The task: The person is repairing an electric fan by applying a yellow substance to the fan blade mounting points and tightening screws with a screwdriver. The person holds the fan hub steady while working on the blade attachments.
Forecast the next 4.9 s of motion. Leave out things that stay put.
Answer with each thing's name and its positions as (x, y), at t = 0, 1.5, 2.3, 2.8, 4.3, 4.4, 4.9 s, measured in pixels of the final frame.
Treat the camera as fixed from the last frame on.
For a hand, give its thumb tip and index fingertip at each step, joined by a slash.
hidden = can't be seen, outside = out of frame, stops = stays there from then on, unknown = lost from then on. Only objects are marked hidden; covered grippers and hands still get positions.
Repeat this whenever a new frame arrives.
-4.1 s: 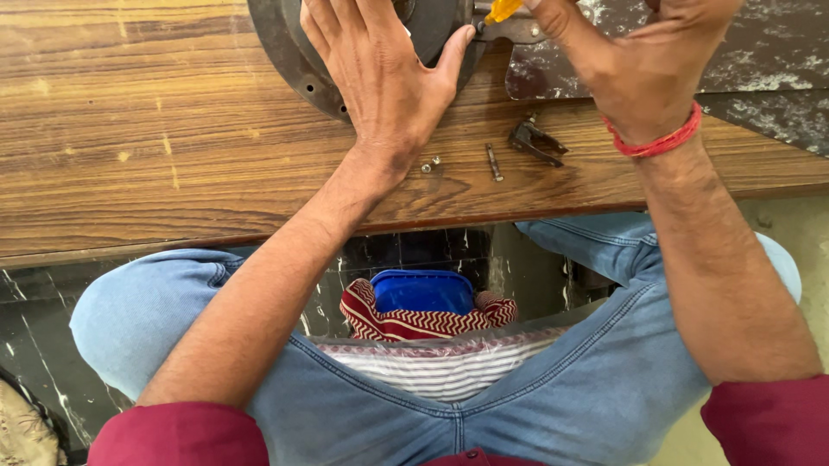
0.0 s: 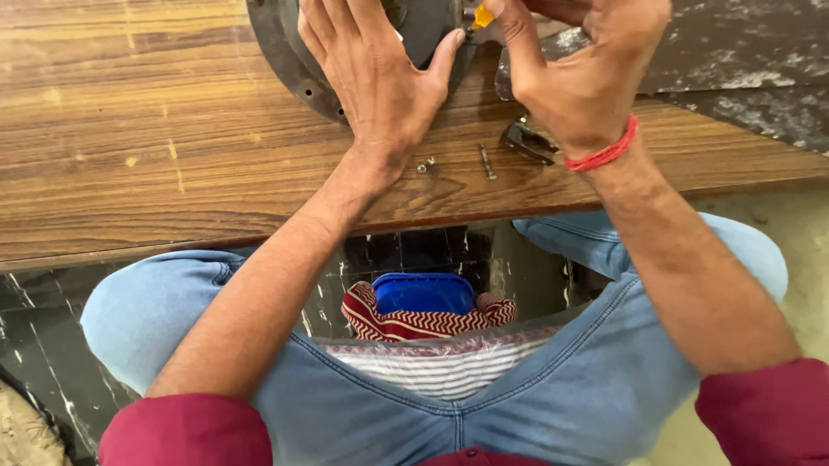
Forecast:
yellow screwdriver: (484, 16) (566, 157) (568, 156) (604, 24) hidden hidden hidden
ceiling fan motor with rod and attached blades: (363, 22) (420, 25) outside outside outside stops
brown speckled fan blade: (758, 114) (758, 114) (758, 114) (777, 54) (741, 57) (734, 71) (728, 71)
left hand: (454, 31)/outside (471, 88)/outside (449, 109)/outside (479, 83)/outside (481, 39)/outside (485, 45)/outside (473, 37)/outside
right hand: (500, 0)/outside (588, 127)/(603, 107) (592, 122)/(598, 99) (561, 13)/(576, 9) (493, 25)/outside (496, 24)/outside (497, 34)/outside

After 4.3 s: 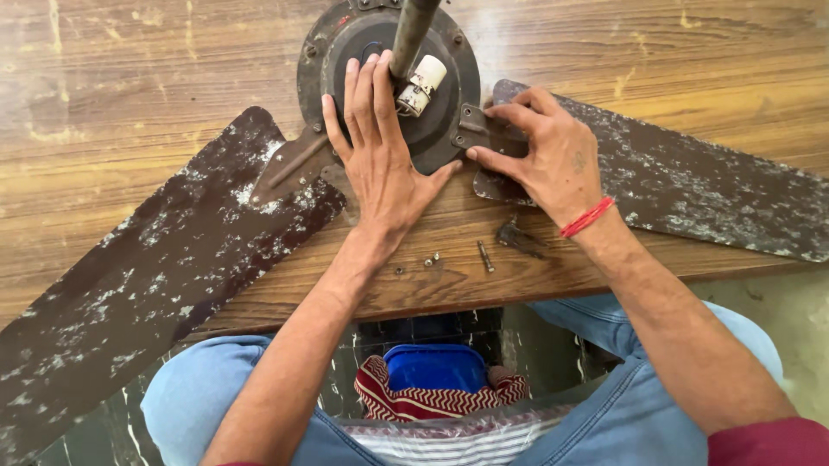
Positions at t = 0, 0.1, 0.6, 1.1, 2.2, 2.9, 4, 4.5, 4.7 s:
brown speckled fan blade: (661, 179) (657, 186) (653, 183) (651, 182) (649, 180) (649, 183) stops
left hand: (463, 160)/(378, 65) (467, 164)/(379, 67) (457, 159)/(379, 67) (457, 158)/(383, 65) (457, 152)/(386, 59) (456, 151)/(386, 61) (450, 132)/(382, 63) stops

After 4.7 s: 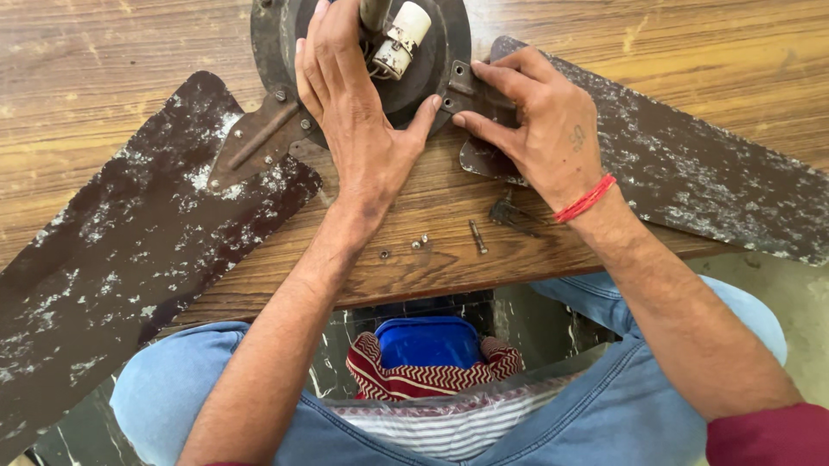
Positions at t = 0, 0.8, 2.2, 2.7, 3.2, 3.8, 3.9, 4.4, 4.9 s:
yellow screwdriver: hidden hidden hidden hidden hidden hidden hidden (532, 81) (517, 73)
brown speckled fan blade: (654, 159) (656, 167) (648, 168) (645, 168) (632, 193) stops
small metal screw: (425, 238) (425, 238) (425, 238) (425, 238) (425, 238) (421, 238) (428, 214) (472, 62) (458, 59)
left hand: (435, 95)/(349, 15) (432, 94)/(348, 19) (439, 85)/(346, 12) (441, 80)/(341, 14) (445, 81)/(342, 12) (444, 76)/(340, 9) (445, 76)/(339, 8) stops
right hand: (460, 121)/(478, 63) (461, 121)/(478, 64) (460, 118)/(477, 62) (459, 118)/(476, 62) (440, 212)/(444, 198) (431, 245)/(423, 230) (437, 242)/(433, 224) (491, 69)/(474, 48) (477, 62)/(471, 53)

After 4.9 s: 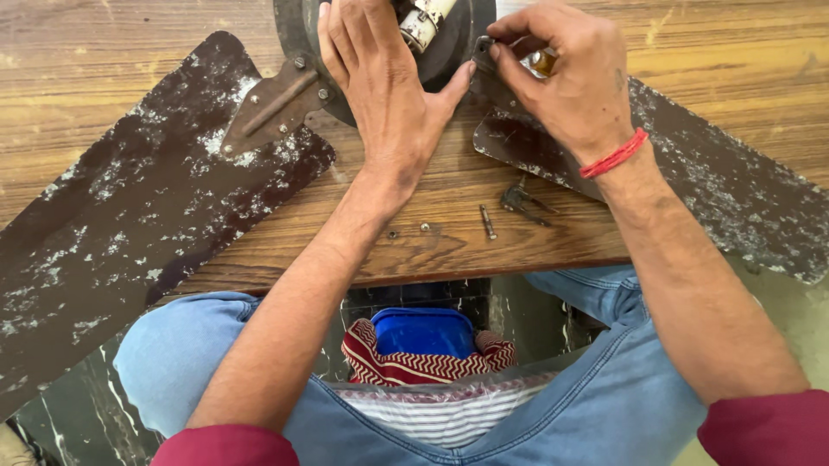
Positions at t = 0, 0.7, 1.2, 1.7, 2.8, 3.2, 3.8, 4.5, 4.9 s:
right hand: (505, 47)/(500, 37) (507, 47)/(506, 39) (508, 46)/(505, 37) (501, 48)/(499, 39) (492, 49)/(497, 37) stops

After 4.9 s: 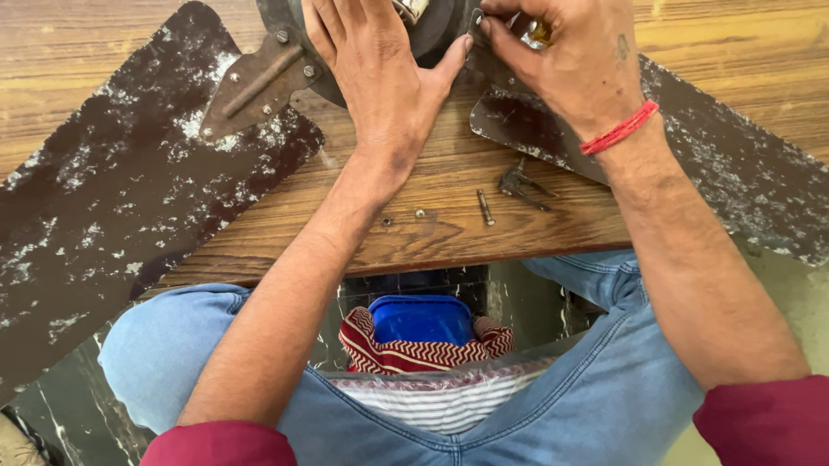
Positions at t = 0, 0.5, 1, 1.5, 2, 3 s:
right hand: (494, 25)/(494, 10) (489, 22)/(499, 9) (495, 28)/(496, 17) (487, 25)/(496, 14) (485, 29)/(493, 17) outside

